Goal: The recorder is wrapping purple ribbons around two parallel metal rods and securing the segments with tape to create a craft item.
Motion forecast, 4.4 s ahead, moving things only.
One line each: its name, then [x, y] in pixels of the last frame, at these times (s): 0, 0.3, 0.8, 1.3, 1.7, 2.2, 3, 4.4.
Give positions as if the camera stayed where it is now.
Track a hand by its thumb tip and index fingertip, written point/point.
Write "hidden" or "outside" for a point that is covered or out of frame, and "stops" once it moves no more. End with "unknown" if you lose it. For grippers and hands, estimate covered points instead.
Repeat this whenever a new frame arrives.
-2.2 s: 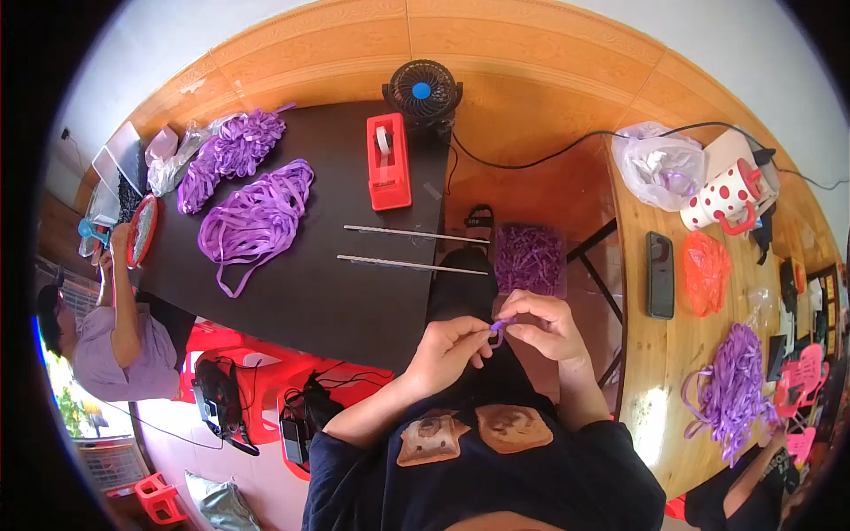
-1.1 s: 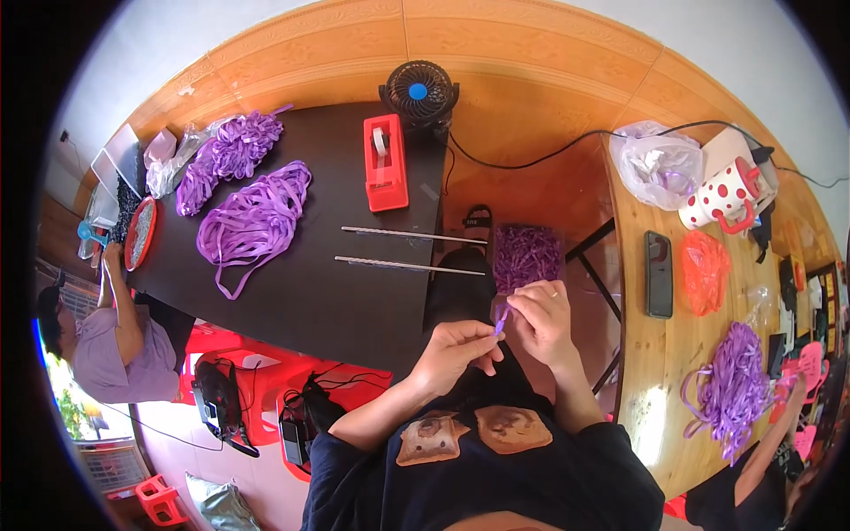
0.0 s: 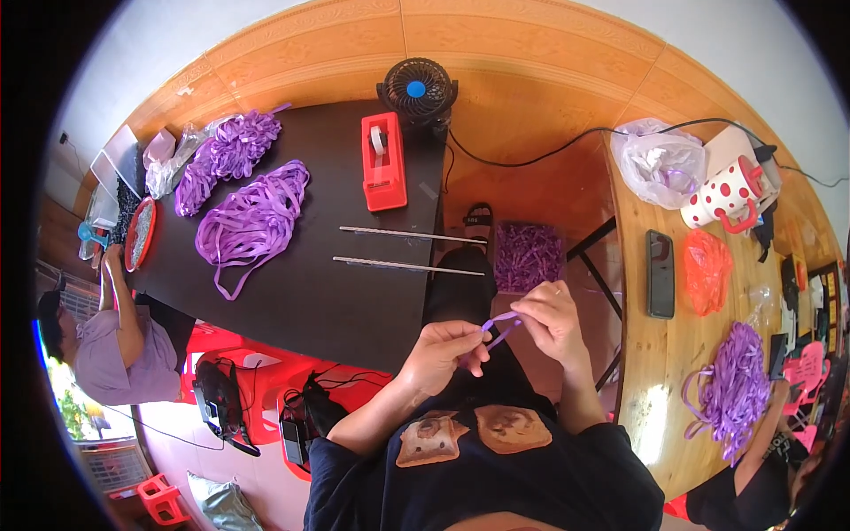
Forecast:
purple ribbon loop: [501, 324] [506, 282] [468, 250] [468, 279] [462, 314] [458, 318] [458, 327] [459, 301]
left hand: [477, 334]/[488, 338] [496, 303]/[504, 303] [465, 275]/[472, 265] [467, 299]/[475, 295] [465, 365]/[471, 365] [457, 386]/[462, 377] [459, 393]/[462, 380] [452, 352]/[456, 345]
right hand: [523, 316]/[520, 309] [521, 266]/[516, 254] [472, 231]/[468, 221] [460, 264]/[458, 260] [456, 334]/[454, 333] [456, 400]/[454, 394] [451, 414]/[447, 409] [464, 328]/[453, 315]

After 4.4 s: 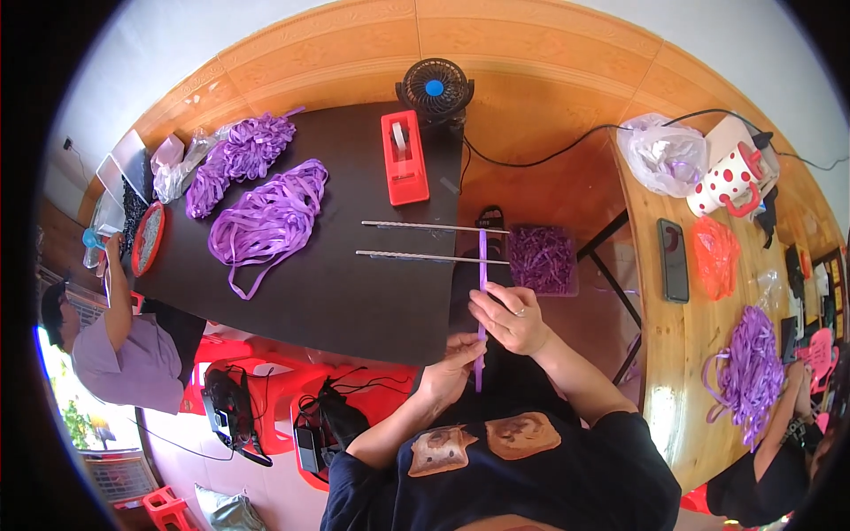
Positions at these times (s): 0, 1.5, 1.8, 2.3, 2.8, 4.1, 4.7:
purple ribbon loop: [482, 295] [482, 225] [481, 215] [482, 234] [485, 264] [481, 280] [482, 283]
left hand: [477, 346]/[480, 340] [483, 320]/[492, 309] [491, 282]/[492, 269] [487, 246]/[481, 227] [487, 287]/[496, 286] [482, 333]/[484, 334] [487, 355]/[485, 354]
right hand: [488, 321]/[477, 307] [490, 191]/[483, 188] [484, 197]/[477, 201] [479, 237]/[476, 246] [516, 292]/[513, 297] [501, 349]/[493, 333] [486, 321]/[479, 311]

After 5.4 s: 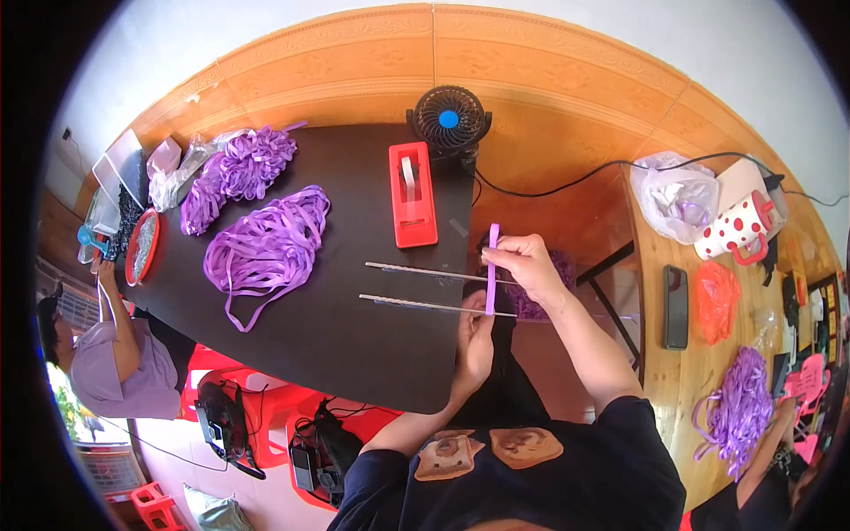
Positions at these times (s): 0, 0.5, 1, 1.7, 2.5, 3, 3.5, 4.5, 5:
purple ribbon loop: [491, 272] [487, 296] [484, 294] [485, 298] [489, 300] [492, 311] [491, 308] stops
left hand: [492, 312]/[487, 296] [489, 290]/[490, 277] [486, 303]/[489, 292] [461, 315]/[487, 311] [447, 302]/[497, 307] [454, 299]/[501, 305] [458, 304]/[497, 299] [450, 308]/[498, 312] [449, 309]/[498, 313]
right hand: [487, 255]/[487, 263] [491, 278]/[488, 285] [487, 324]/[490, 306] [486, 323]/[479, 331] [503, 259]/[498, 248] [412, 205]/[417, 212] [414, 235]/[415, 240] [503, 295]/[507, 300] [495, 300]/[498, 302]

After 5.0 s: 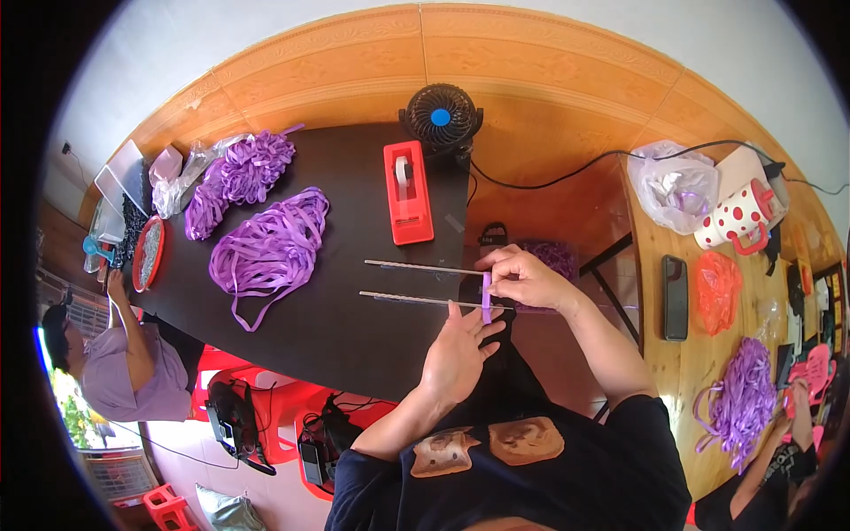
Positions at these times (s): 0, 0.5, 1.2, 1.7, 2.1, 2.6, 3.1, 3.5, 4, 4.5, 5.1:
right hand: [493, 294]/[497, 296] [482, 295]/[495, 296] [510, 294]/[501, 293] [499, 304]/[491, 289] [519, 290]/[513, 292] [506, 295]/[496, 296] [510, 294]/[510, 300] [486, 294]/[475, 293] [476, 293]/[469, 293] [502, 290]/[497, 252] [492, 290]/[486, 253]

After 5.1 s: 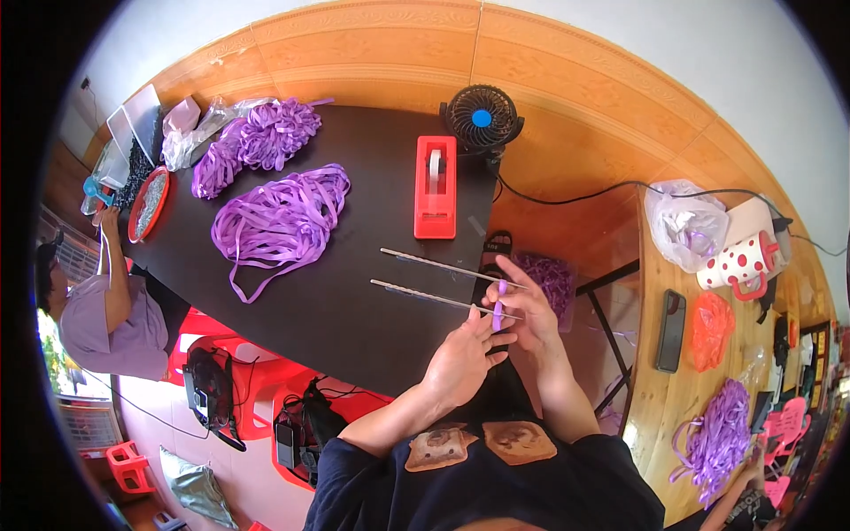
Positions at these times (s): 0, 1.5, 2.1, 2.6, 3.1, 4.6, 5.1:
purple ribbon loop: [499, 307] [501, 302] [566, 305] [559, 316] hidden hidden hidden
purple ribbon loop: hidden hidden hidden hidden [356, 294] [528, 359] [533, 363]
left hand: [468, 310]/[508, 314] [472, 305]/[510, 313] [377, 282]/[379, 274] [320, 232]/[324, 223] [351, 254]/[355, 242] [520, 365]/[529, 364] [525, 386]/[535, 379]
right hand: [503, 297]/[501, 260] [519, 287]/[512, 260] [570, 285]/[566, 266] [549, 310]/[551, 301] [430, 314]/[433, 277] [545, 359]/[546, 343] [548, 336]/[551, 327]

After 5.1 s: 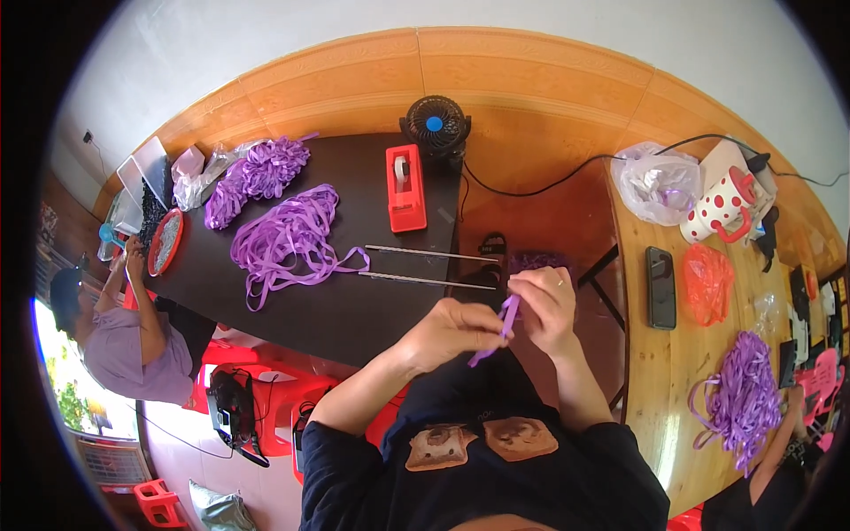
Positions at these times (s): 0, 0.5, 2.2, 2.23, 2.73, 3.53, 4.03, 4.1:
purple ribbon loop: [505, 323] [515, 351] [491, 275] [490, 275] [482, 286] [472, 332] stops
left hand: [498, 344]/[509, 337] [500, 432]/[516, 427] [486, 301]/[488, 294] [485, 300]/[485, 293] [478, 297]/[479, 291] [471, 371]/[472, 370] [469, 368]/[465, 366] [468, 367]/[465, 365]
right hand: [519, 298]/[516, 286] [519, 280]/[514, 276] [498, 255]/[492, 245] [495, 255]/[490, 244] [475, 268]/[473, 261] [470, 376]/[467, 377] [461, 422]/[458, 421] [461, 425]/[459, 423]

